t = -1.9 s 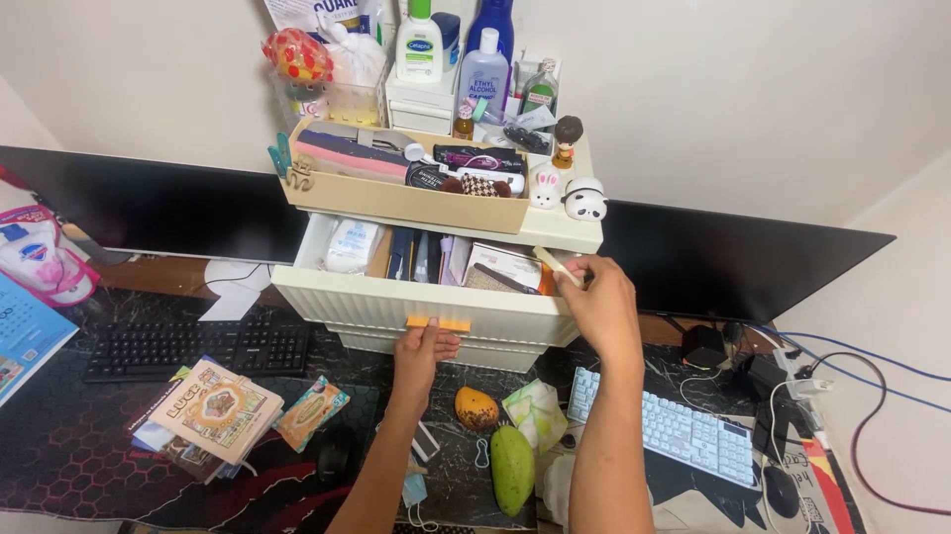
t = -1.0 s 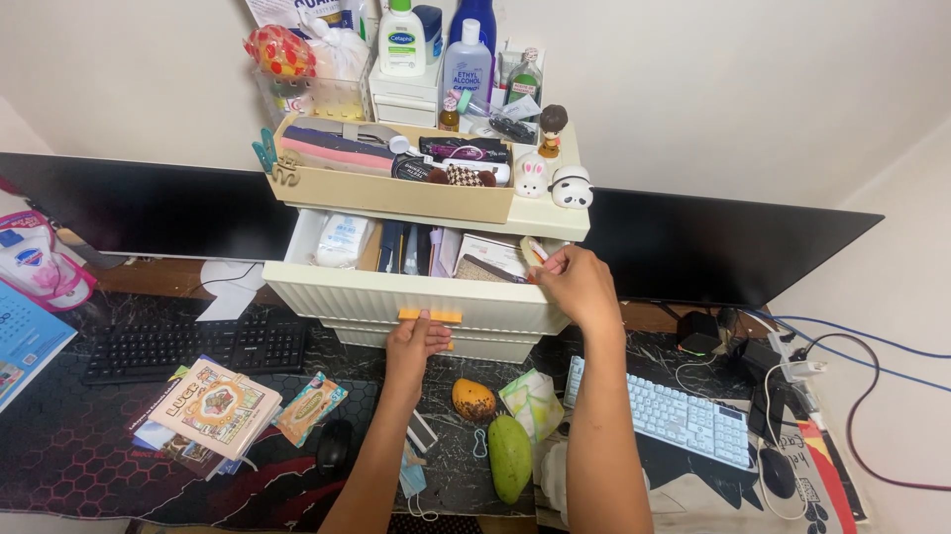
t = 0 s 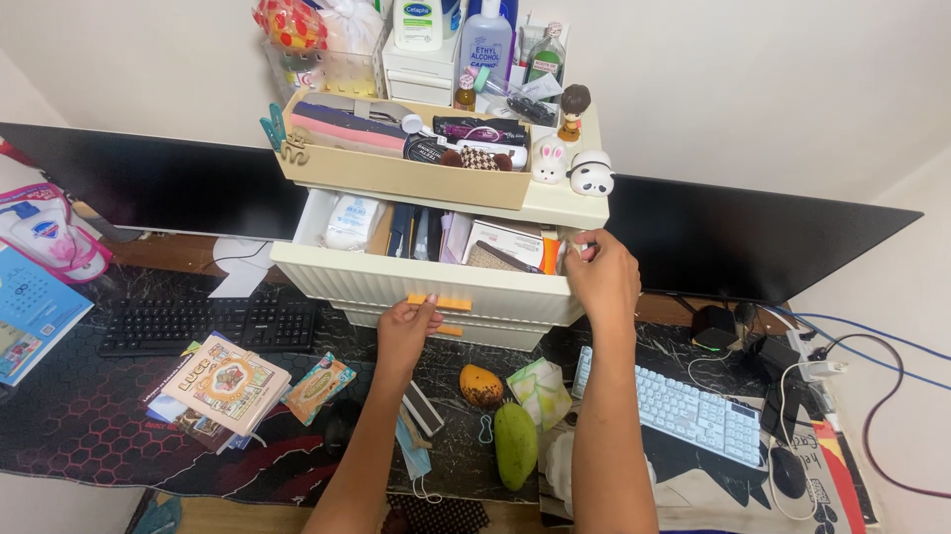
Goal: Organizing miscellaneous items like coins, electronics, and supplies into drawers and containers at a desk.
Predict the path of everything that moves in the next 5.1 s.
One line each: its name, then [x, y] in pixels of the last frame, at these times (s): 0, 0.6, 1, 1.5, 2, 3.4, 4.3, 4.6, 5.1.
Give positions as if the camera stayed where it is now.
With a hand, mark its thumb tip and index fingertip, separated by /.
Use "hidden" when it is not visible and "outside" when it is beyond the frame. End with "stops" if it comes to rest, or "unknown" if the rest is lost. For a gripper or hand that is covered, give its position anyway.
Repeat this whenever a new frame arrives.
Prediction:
cream ribbed drawer with orange handle: [431, 285] [430, 286] [427, 281] [440, 249] [444, 240] [436, 238] stops
clear lidded plastic container with sticker: [560, 466] [560, 466] [560, 466] [560, 466] [560, 466] [560, 466] [580, 449] [583, 438] [603, 417]
left hand: [432, 297]/[437, 311] [429, 295]/[368, 275] [435, 278]/[336, 256] [441, 249]/[352, 221] [440, 241]/[357, 210] [548, 372]/[551, 364] [574, 446]/[566, 406] [576, 436]/[565, 397] [595, 400]/[576, 381]
right hand: [571, 253]/[581, 242] [572, 250]/[586, 236] [599, 241]/[600, 231] [616, 213]/[606, 208] [617, 200]/[609, 204] [599, 373]/[597, 373] [625, 442]/[636, 433] [634, 422]/[632, 422] [669, 403]/[660, 407]

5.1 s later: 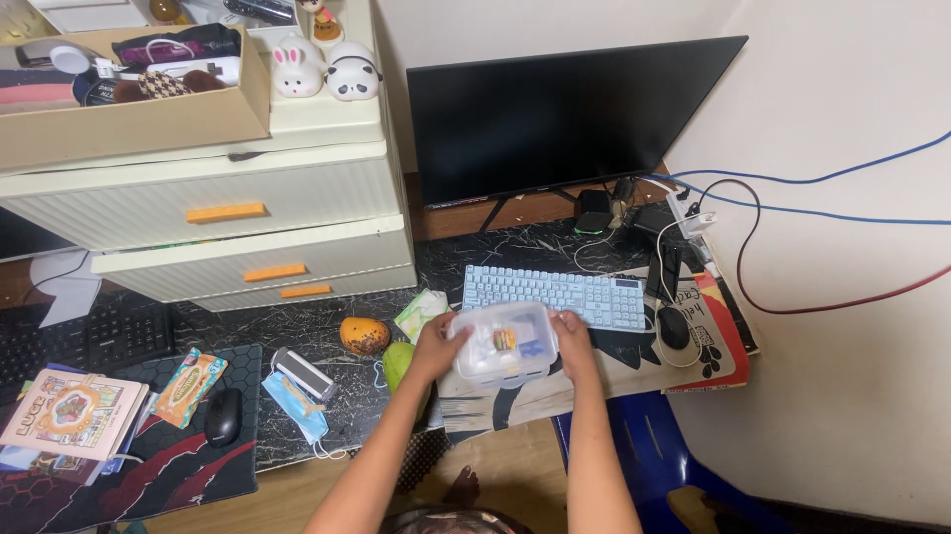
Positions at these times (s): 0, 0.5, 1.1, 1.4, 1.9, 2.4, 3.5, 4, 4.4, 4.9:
clear lidded plastic container with sticker: [504, 343] [470, 301] [277, 342] [189, 355] [71, 367] [63, 380] [8, 360] [66, 307] [107, 290] [137, 285]
left hand: [472, 330]/[457, 316] [388, 315]/[419, 305] [182, 381]/[251, 337] [90, 404]/[171, 350] outside/[63, 371] outside/[55, 378] outside [28, 309]/[68, 310] [68, 284]/[108, 288] [113, 293]/[130, 292]
right hand: [550, 312]/[545, 319] [536, 284]/[526, 291] [325, 329]/[330, 343] [173, 384]/[193, 324] outside outside/[36, 346] [12, 339]/[36, 323] [55, 314]/[94, 309] [107, 289]/[128, 297] [160, 279]/[177, 288]

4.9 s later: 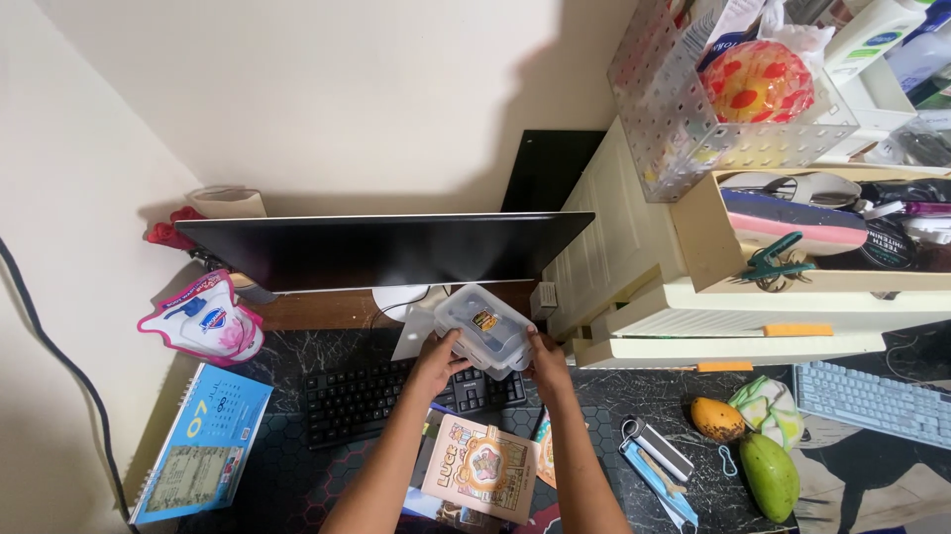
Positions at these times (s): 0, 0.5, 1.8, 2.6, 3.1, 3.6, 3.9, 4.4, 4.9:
clear lidded plastic container with sticker: [486, 326] [495, 326] [446, 336] stops
white-framed monitor with round white stand: [389, 252] [389, 252] [393, 290] [379, 276] [371, 276] [361, 280] [347, 285] [330, 297] [328, 295]
left hand: [459, 331]/[453, 327] [461, 326]/[461, 328] [330, 347]/[365, 335] [314, 310]/[333, 306] [293, 315]/[326, 305] [283, 312]/[311, 306] [281, 319]/[305, 324] [281, 337]/[308, 328] [295, 342]/[326, 332]
right hand: [531, 328]/[524, 335] [531, 336]/[524, 338] [457, 287]/[451, 273] [332, 250]/[341, 247] [319, 257]/[337, 243] [316, 254]/[336, 242] [311, 262]/[328, 250] [301, 271]/[320, 257] [309, 272]/[321, 252]

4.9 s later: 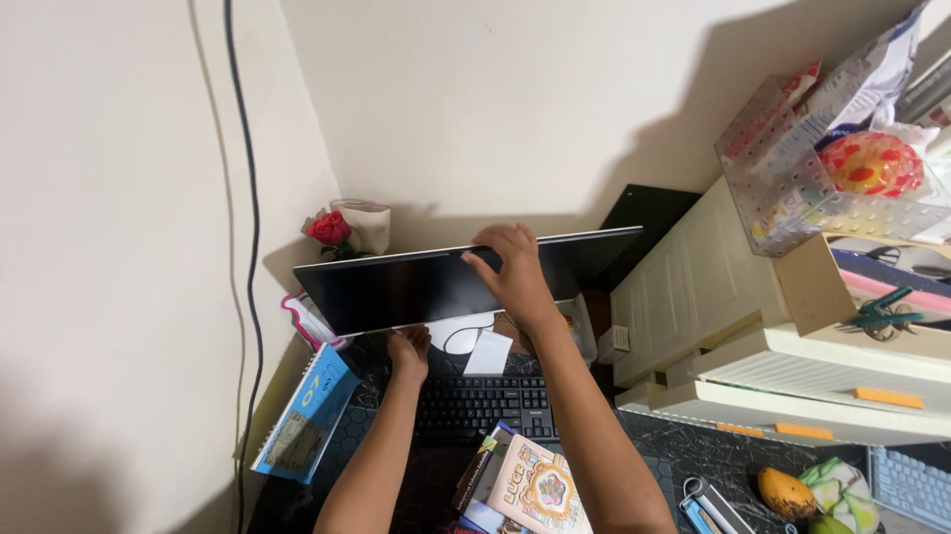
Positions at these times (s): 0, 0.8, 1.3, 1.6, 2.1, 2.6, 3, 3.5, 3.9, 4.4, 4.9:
clear lidded plastic container with sticker: [575, 329] [570, 317] [569, 312] [575, 312] [575, 308] [583, 297] [578, 298] [580, 289] [577, 293] [564, 299] [563, 306]
white-framed monitor with round white stand: [465, 282] [471, 258] stops
left hand: [391, 325]/[417, 321] [545, 353]/[537, 320] [541, 355]/[542, 328] [527, 345]/[540, 314] [519, 346]/[533, 313] [531, 347]/[540, 314] [533, 347]/[541, 316] [533, 342]/[534, 312] [528, 343]/[523, 319] [531, 339]/[537, 309] [525, 347]/[557, 321]
right hand: [465, 258]/[476, 243] [565, 353]/[585, 349] [555, 351]/[587, 327] [545, 358]/[581, 329] [572, 344]/[588, 321] [556, 349]/[583, 323] [560, 339]/[579, 324] [581, 327]/[593, 313] [546, 348]/[555, 317] [563, 336]/[567, 328] [562, 336]/[566, 329]

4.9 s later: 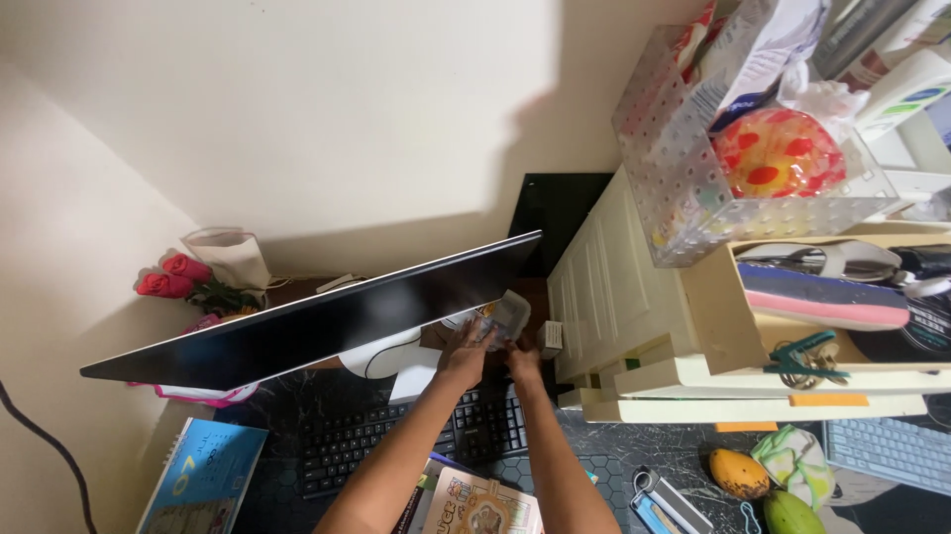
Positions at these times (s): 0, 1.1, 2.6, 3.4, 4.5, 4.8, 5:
clear lidded plastic container with sticker: [490, 319] [490, 319] [496, 319] [492, 324] [498, 312] [507, 308] [508, 303]
small white box: [551, 337] [551, 337] [556, 334] [542, 292] [539, 274] [543, 282] [543, 282]
left hand: [466, 363]/[495, 326] [483, 354]/[477, 328] [503, 375]/[494, 333] [488, 372]/[485, 337] [520, 361]/[533, 333] [486, 350]/[485, 319] [482, 357]/[484, 320]
right hand: [505, 339]/[510, 328] [492, 359]/[504, 315] [539, 359]/[549, 325] [551, 301]/[555, 272] [537, 278]/[554, 263] [539, 287]/[559, 269] [539, 291]/[559, 269]

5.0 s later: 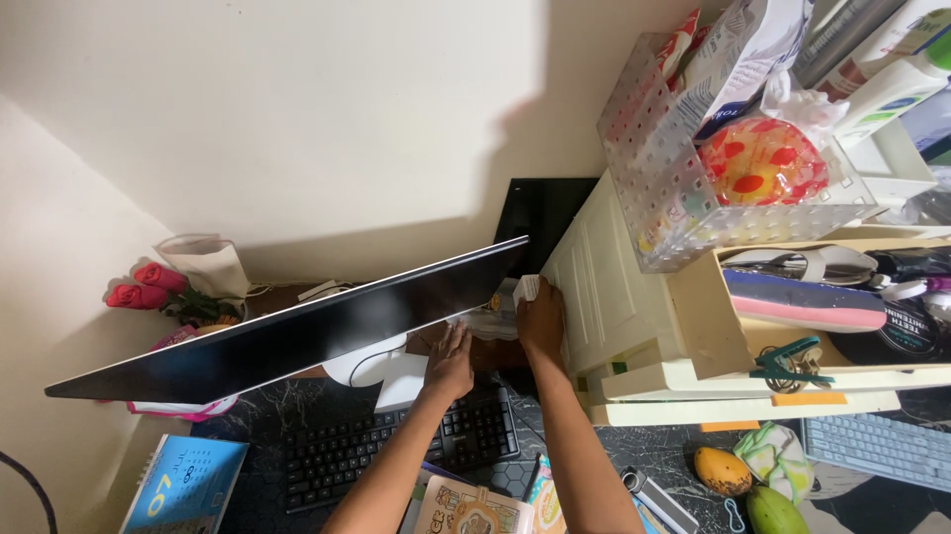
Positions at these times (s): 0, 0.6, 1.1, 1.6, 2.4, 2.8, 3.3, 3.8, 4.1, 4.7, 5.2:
cream ribbed drawer with orange handle: [805, 386] [805, 386] [805, 386] [805, 386] [805, 386] [805, 386] [805, 386] [805, 386] [805, 386] [818, 385] [818, 401]
small white box: [528, 289] [520, 311] [522, 349] [524, 348] [522, 345] [522, 345] [522, 345] [522, 345] [522, 345] hidden hidden
pink illustrated notebook: [475, 512] [475, 512] [475, 512] [475, 512] [475, 512] [475, 512] [469, 509] outside [590, 527] [694, 503] [718, 525]
left hand: [466, 365]/[468, 327] [467, 370]/[467, 325] [496, 381]/[499, 344] [502, 392]/[510, 363] [451, 415]/[456, 391] [425, 457]/[426, 436] [423, 504]/[415, 476] outside/[450, 517] outside/[547, 521] outside/[652, 507] outside/[678, 524]
right hand: [523, 298]/[543, 275] [518, 326]/[537, 306] [516, 365]/[537, 349] [522, 367]/[530, 358] [498, 395]/[505, 374] [444, 483]/[451, 452] [457, 530]/[465, 482] outside/[497, 521] outside/[611, 506] [821, 402]/[790, 413] [822, 419]/[799, 427]

